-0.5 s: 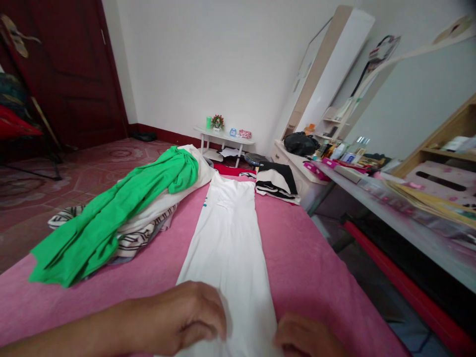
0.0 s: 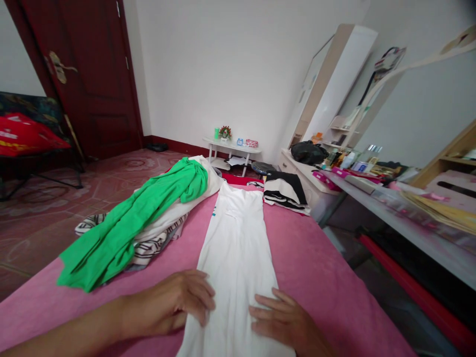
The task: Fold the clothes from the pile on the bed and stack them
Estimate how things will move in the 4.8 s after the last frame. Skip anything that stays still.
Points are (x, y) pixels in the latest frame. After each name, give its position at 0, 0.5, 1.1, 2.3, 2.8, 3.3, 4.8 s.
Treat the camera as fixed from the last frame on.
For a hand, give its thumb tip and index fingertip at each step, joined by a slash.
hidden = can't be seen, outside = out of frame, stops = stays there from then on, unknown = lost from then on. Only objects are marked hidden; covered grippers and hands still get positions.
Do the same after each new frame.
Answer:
white printed T-shirt: (238, 273) (244, 267) (237, 255) (247, 242) (266, 176) (240, 212) (278, 170)
left hand: (199, 321)/(211, 336) (220, 238)/(218, 239) (218, 215)/(217, 206) (221, 223)/(225, 222) (227, 178)/(228, 174) unknown

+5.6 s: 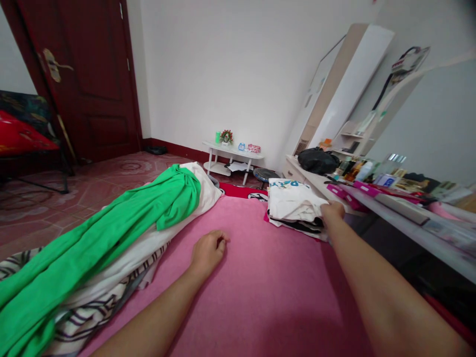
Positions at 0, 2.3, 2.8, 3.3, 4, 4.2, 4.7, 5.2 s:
green shirt: (100, 241) (100, 241) (100, 241) (100, 241) (100, 241) (96, 250) (111, 242) outside
left hand: (222, 243)/(228, 241) (221, 246)/(228, 244) (222, 246)/(228, 244) (220, 246)/(227, 243) (170, 225)/(180, 210) (144, 206)/(141, 192) (146, 202)/(138, 195) unknown

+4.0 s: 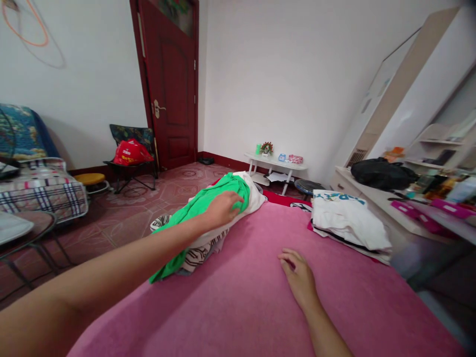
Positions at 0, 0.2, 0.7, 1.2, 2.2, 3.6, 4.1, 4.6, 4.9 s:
green shirt: (195, 210) (198, 220) (203, 217) (260, 281) (279, 294) (302, 265) (257, 317) (329, 283) (345, 290)
left hand: (236, 213)/(242, 204) (217, 200)/(214, 191) (219, 197)/(213, 193) outside (269, 287)/(270, 276) (246, 223)/(247, 219) (248, 213)/(245, 212) (271, 252)/(267, 237) (288, 294)/(299, 296)
right hand: (285, 261)/(278, 259) (285, 261)/(279, 259) (286, 260)/(279, 260) (308, 252)/(290, 252) (375, 263)/(397, 262) (352, 257)/(342, 255) (275, 271)/(274, 249) (404, 240)/(401, 251) (450, 248)/(447, 258)

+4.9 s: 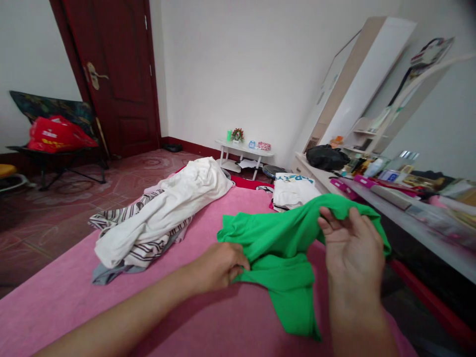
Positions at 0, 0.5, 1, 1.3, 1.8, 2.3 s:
green shirt: (286, 253) (235, 303) (236, 301) (233, 282) (243, 285) (239, 287)
left hand: (242, 266)/(251, 265) (160, 193)/(184, 208) (218, 248)/(224, 249) (223, 241)/(226, 215) (226, 240)/(225, 242) (197, 252)/(195, 251)
right hand: (354, 208)/(352, 215) (312, 225)/(312, 230) (297, 232)/(295, 230) (325, 210)/(324, 205) (349, 210)/(350, 201) (316, 256)/(312, 249)

